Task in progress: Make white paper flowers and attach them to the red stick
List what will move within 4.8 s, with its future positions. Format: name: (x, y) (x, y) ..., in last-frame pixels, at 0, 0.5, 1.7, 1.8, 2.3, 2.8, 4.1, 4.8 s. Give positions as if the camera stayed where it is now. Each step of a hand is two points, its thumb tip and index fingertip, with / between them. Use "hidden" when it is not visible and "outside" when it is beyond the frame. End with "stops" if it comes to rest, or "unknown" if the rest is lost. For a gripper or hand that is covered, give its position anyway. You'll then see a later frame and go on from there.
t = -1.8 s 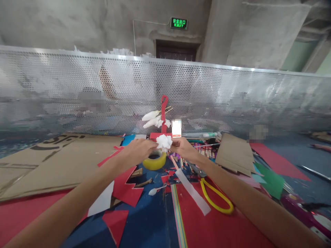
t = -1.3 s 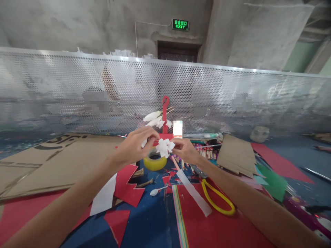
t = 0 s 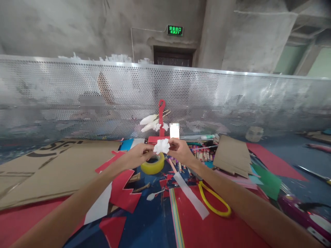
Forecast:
white paper flower: (162, 147) (162, 145) (163, 142) (163, 142) (187, 144) (187, 145) (189, 125) (203, 116)
left hand: (156, 153)/(154, 159) (155, 150)/(152, 156) (162, 154)/(160, 160) (162, 155)/(160, 160) (174, 140)/(174, 137) (173, 136)/(174, 133) (160, 122)/(159, 119) (160, 123)/(162, 120)
right hand: (164, 153)/(165, 148) (164, 152)/(162, 153) (164, 148)/(168, 150) (165, 148)/(168, 149) (192, 149)/(188, 150) (194, 150)/(187, 150) (191, 130)/(188, 129) (205, 120)/(205, 119)

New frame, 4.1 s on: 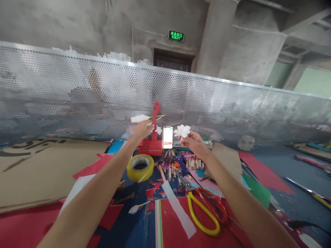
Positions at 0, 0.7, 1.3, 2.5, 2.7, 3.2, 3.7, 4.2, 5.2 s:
white paper flower: (182, 132) (196, 123) (182, 130) (155, 125) stops
right hand: (183, 137)/(180, 135) (198, 127)/(198, 127) (189, 133)/(188, 134) (161, 126)/(157, 122) (162, 125)/(157, 122) (161, 125)/(156, 122) (160, 126)/(156, 122) (164, 126)/(159, 120) (163, 124)/(158, 122)

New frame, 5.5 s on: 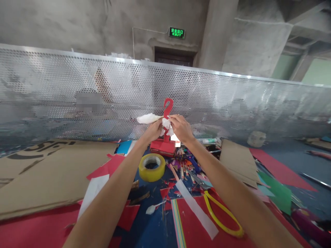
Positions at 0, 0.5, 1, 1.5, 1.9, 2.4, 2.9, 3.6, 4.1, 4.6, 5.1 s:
white paper flower: (166, 123) (167, 115) (178, 116) (175, 118) (178, 109) (182, 108) (199, 108) (207, 113) (204, 114) (192, 119) (169, 121)
right hand: (171, 123)/(167, 121) (174, 117)/(171, 116) (183, 115)/(177, 113) (180, 118)/(173, 113) (177, 113)/(176, 114) (181, 113)/(180, 110) (198, 111)/(197, 108) (201, 115)/(202, 109) (201, 114)/(202, 110) (191, 118)/(191, 115) (175, 119)/(170, 117)

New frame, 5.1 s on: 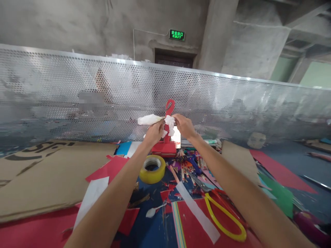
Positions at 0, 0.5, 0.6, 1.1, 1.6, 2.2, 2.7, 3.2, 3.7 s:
left hand: (163, 125)/(165, 120) (163, 126)/(165, 121) (163, 126)/(165, 121) (163, 126)/(165, 121) (154, 124)/(153, 125) (151, 123)/(147, 117) (153, 125)/(150, 125) stops
right hand: (175, 120)/(170, 119) (173, 120)/(171, 121) (174, 121)/(172, 121) (173, 121)/(171, 119) (179, 119)/(175, 119) (178, 118)/(174, 118) (177, 117)/(172, 117) (176, 115)/(179, 113) (175, 116)/(176, 114)

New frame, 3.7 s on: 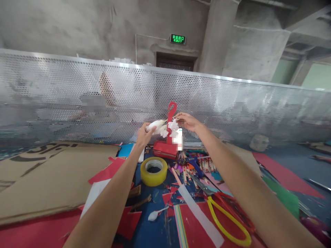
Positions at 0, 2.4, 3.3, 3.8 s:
left hand: (155, 127)/(152, 127) (158, 127)/(160, 125) unknown
right hand: (177, 118)/(177, 117) (167, 125)/(167, 126) (171, 121)/(172, 128) (173, 121)/(171, 126)

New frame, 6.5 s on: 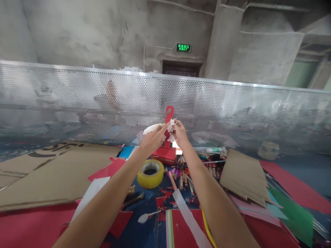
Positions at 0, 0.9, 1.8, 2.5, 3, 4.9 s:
left hand: (160, 136)/(169, 123) (162, 135)/(170, 131) (166, 128)/(172, 128) (158, 130)/(165, 130) (166, 125)/(168, 127) (164, 123)/(165, 124)

